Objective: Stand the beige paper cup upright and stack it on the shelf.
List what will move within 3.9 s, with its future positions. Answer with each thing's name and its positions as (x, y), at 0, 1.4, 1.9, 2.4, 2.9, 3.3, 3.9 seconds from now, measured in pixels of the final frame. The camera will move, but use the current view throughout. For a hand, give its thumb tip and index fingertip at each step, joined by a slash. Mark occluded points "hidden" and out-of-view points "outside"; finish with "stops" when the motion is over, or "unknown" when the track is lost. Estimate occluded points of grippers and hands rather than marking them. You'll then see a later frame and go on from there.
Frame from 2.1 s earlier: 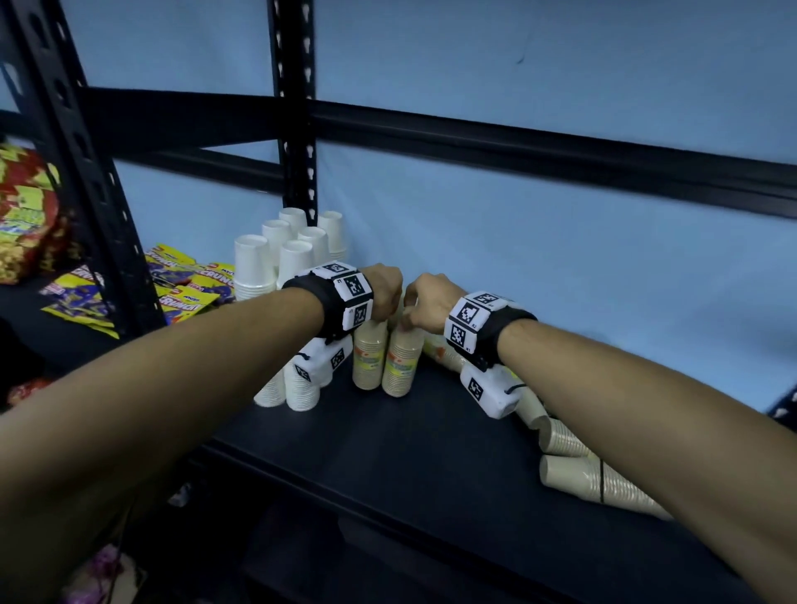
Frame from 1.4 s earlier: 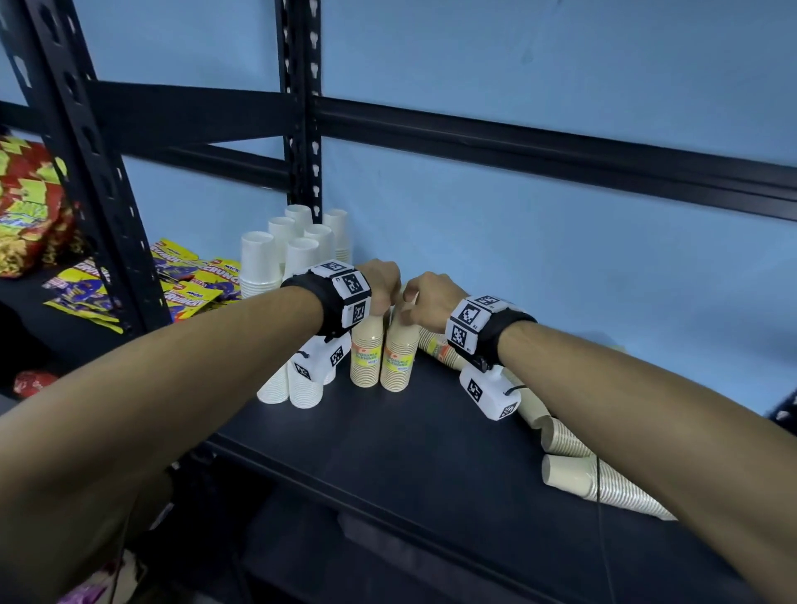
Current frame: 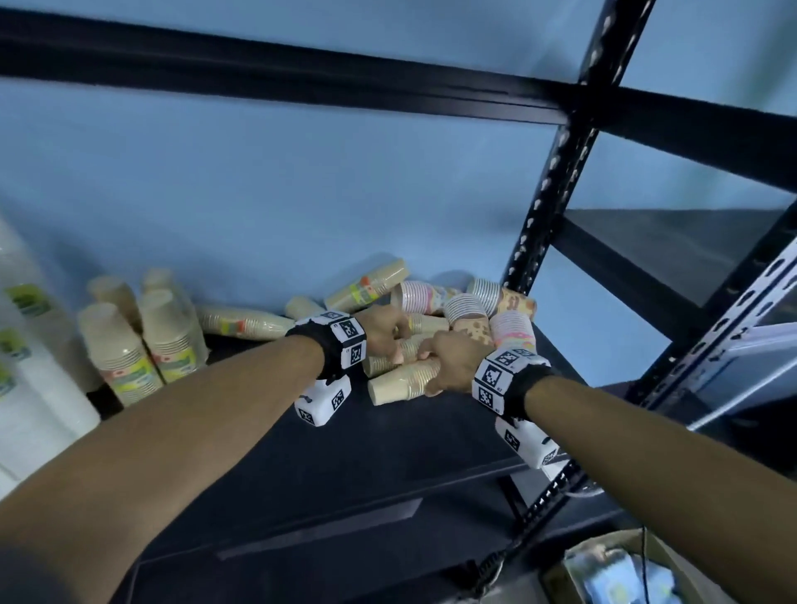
beige paper cup stack: (396, 355) (395, 316) (403, 337) (404, 347) stops
beige paper cup stack: (406, 381) (448, 329) (437, 342) (440, 354) stops
left hand: (399, 359)/(405, 336) (394, 344)/(392, 302) (408, 358)/(410, 313) (427, 302)/(411, 289) (423, 301)/(417, 290) stops
right hand: (427, 394)/(422, 361) (432, 350)/(446, 314) (428, 355)/(441, 319) (429, 309)/(449, 303) (439, 307)/(450, 301) (434, 309)/(446, 302) (442, 309)/(444, 298)

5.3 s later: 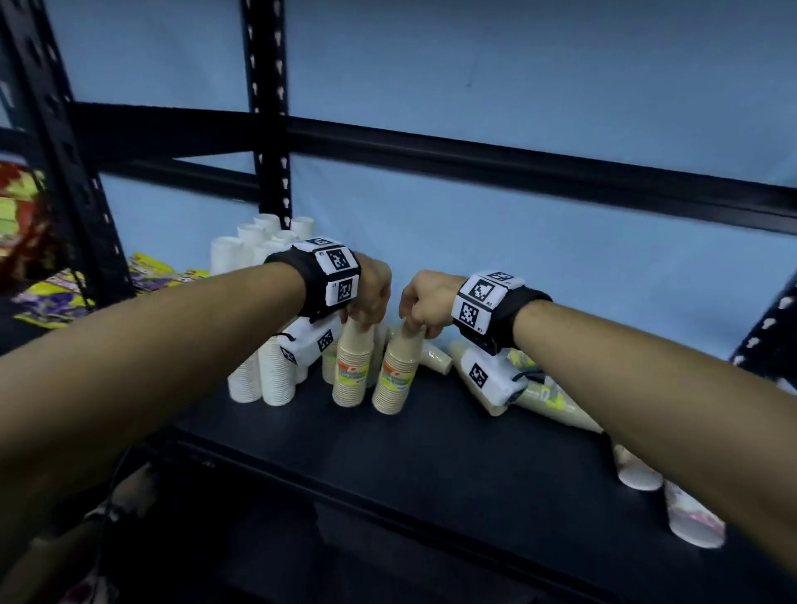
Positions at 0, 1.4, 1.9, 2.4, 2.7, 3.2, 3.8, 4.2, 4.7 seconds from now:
beige paper cup stack: (352, 362) (335, 322) stops
beige paper cup stack: (397, 370) (362, 388) stops
beige paper cup stack: (431, 356) (431, 356) (431, 356) (447, 351) (444, 350) (450, 347) (454, 347) (458, 358) (457, 360)
beige paper cup stack: (474, 377) (474, 377) (474, 377) (486, 359) (484, 359) (485, 357) (493, 364) stops
left hand: (362, 323)/(369, 322) (390, 279)/(400, 262) (439, 338)/(452, 315) (436, 372)/(446, 349) (433, 369)/(448, 351) (438, 363)/(448, 348) (459, 328)/(460, 307) (465, 335)/(464, 314) (470, 329)/(469, 321)
right hand: (408, 328)/(406, 325) (431, 298)/(435, 289) (486, 342)/(492, 329) (476, 393)/(493, 377) (474, 399)/(492, 379) (480, 389)/(492, 372) (497, 342)/(497, 330) (493, 338)/(494, 323) (486, 332)/(493, 322)

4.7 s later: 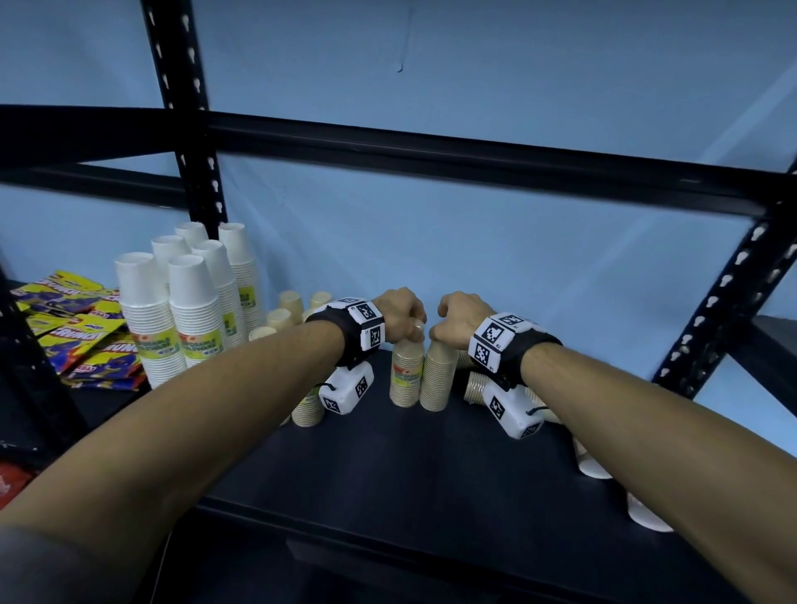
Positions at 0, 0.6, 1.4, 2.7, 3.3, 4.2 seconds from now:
beige paper cup stack: (406, 369) (406, 371) (403, 371) (246, 426) (253, 365) (253, 365)
beige paper cup stack: (438, 374) (439, 375) (437, 375) (297, 412) (289, 365) (289, 365)
left hand: (421, 332)/(421, 322) (422, 333)/(422, 321) (415, 336)/(421, 323) (256, 370)/(260, 362) (276, 328)/(284, 313) (473, 325)/(477, 301)
right hand: (438, 334)/(446, 321) (439, 336)/(449, 336) (432, 339)/(439, 331) (284, 383)/(292, 369) (317, 331)/(326, 320) (524, 354)/(532, 338)

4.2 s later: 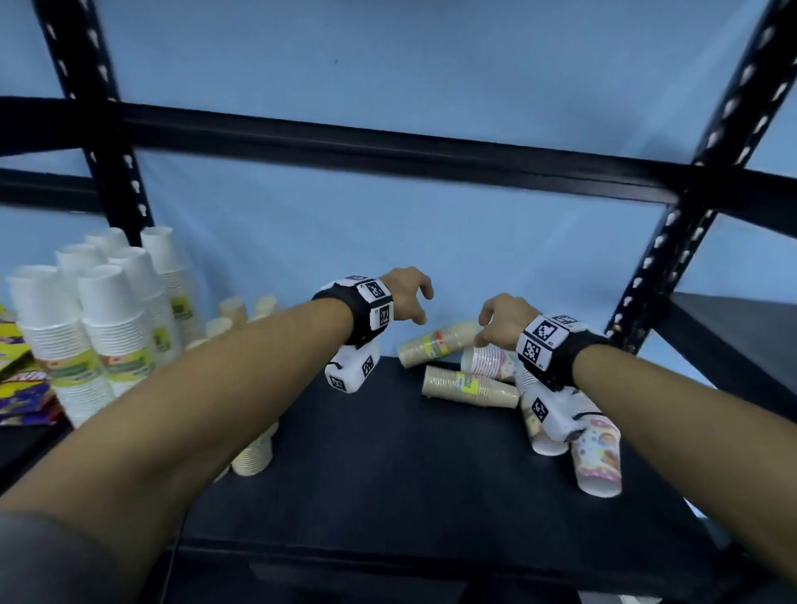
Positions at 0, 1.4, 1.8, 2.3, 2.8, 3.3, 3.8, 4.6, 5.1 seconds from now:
beige paper cup stack: (438, 344) (453, 335) (423, 334) (416, 354) (415, 358) (414, 358) (414, 361) (313, 458) (169, 522)
beige paper cup stack: (470, 387) (459, 370) (456, 363) (447, 363) (447, 362) (447, 364) (447, 367) (364, 461) (240, 514)
left hand: (425, 320)/(428, 296) (441, 356)/(440, 328) (426, 349)/(419, 319) (423, 368)/(410, 336) (425, 328)/(422, 316) (426, 324)/(422, 318) (425, 324)/(428, 314) (302, 396)/(318, 380) (172, 439)/(193, 414)
right hand: (476, 345)/(483, 328) (472, 402)/(480, 379) (467, 368)/(472, 346) (453, 340)/(445, 322) (449, 325)/(450, 318) (453, 328)/(457, 319) (447, 332)/(448, 329) (361, 378)/(355, 385) (233, 448)/(240, 438)

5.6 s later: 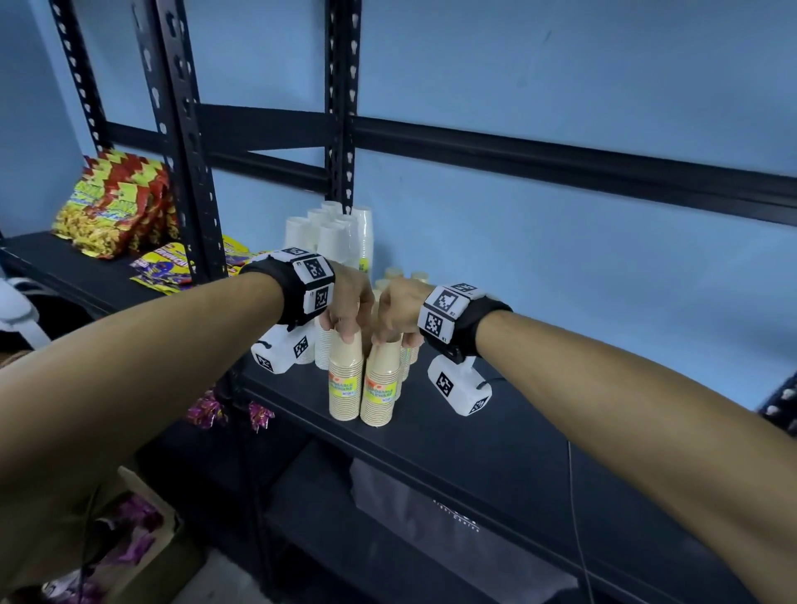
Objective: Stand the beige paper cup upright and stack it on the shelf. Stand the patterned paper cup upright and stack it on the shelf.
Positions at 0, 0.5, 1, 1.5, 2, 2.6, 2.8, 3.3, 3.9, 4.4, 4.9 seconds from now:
beige paper cup stack: (345, 375) (356, 387) stops
brown patterned paper cup stack: (672, 452) (672, 452) (672, 452) (675, 432) (683, 448) (692, 459) (694, 455) (689, 417) (662, 415) (550, 377) (492, 363)
pink patterned paper cup stack: (725, 511) (725, 511) (725, 511) (728, 488) (729, 482) (749, 487) (752, 484) (747, 471) (711, 459) (581, 403) (515, 383)
left hand: (347, 340)/(356, 328) (443, 295)/(445, 277) (589, 331)/(607, 312) (664, 419)/(704, 401) (666, 464)/(707, 447) (658, 469)/(710, 461) (662, 465)/(709, 454) (708, 435)/(715, 398) (685, 420)/(699, 401) (546, 371)/(559, 359) (478, 357)/(489, 338)
right hand: (374, 344)/(386, 334) (470, 300)/(481, 292) (652, 341)/(668, 336) (733, 449)/(755, 438) (694, 492)/(760, 471) (730, 523)/(786, 492) (743, 520)/(792, 496) (745, 451)/(781, 434) (707, 431)/(730, 409) (577, 383)/(586, 357) (506, 365)/(513, 339)

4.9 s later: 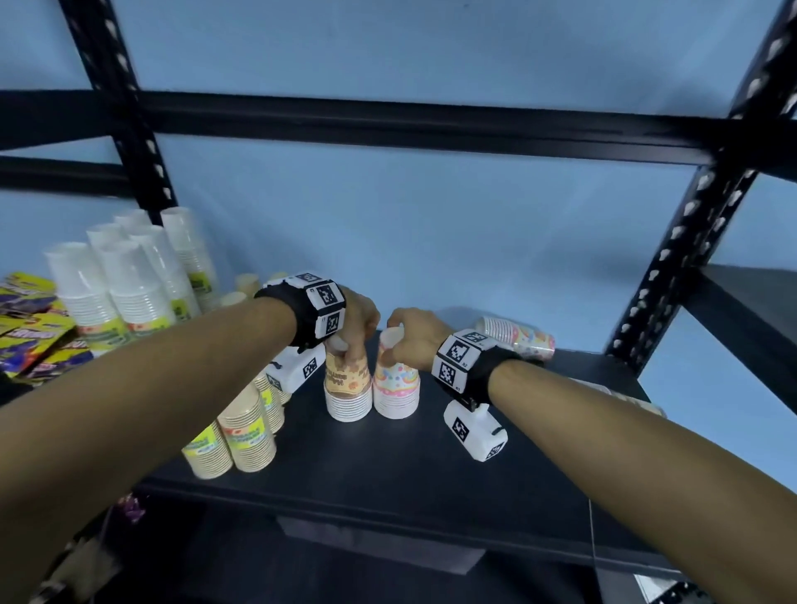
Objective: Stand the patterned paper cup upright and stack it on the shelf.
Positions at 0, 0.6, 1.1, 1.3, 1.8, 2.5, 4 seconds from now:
pink patterned paper cup stack: (516, 339) (516, 339) (516, 339) (516, 339) (515, 344) (518, 346) (514, 372)
brown patterned paper cup stack: (623, 400) (623, 400) (623, 400) (636, 468) (600, 425) (589, 412) (579, 387)
left hand: (353, 360)/(364, 334) (405, 314)/(406, 293) (529, 311)/(534, 284) (531, 335)/(539, 305) (519, 350)/(523, 321) (521, 362)/(520, 330) (524, 348)/(550, 331)
right hand: (385, 359)/(390, 327) (439, 359)/(451, 314) (640, 441)/(621, 384) (677, 487)/(650, 430) (604, 452)/(618, 432) (613, 452)/(615, 419) (578, 358)/(567, 326)

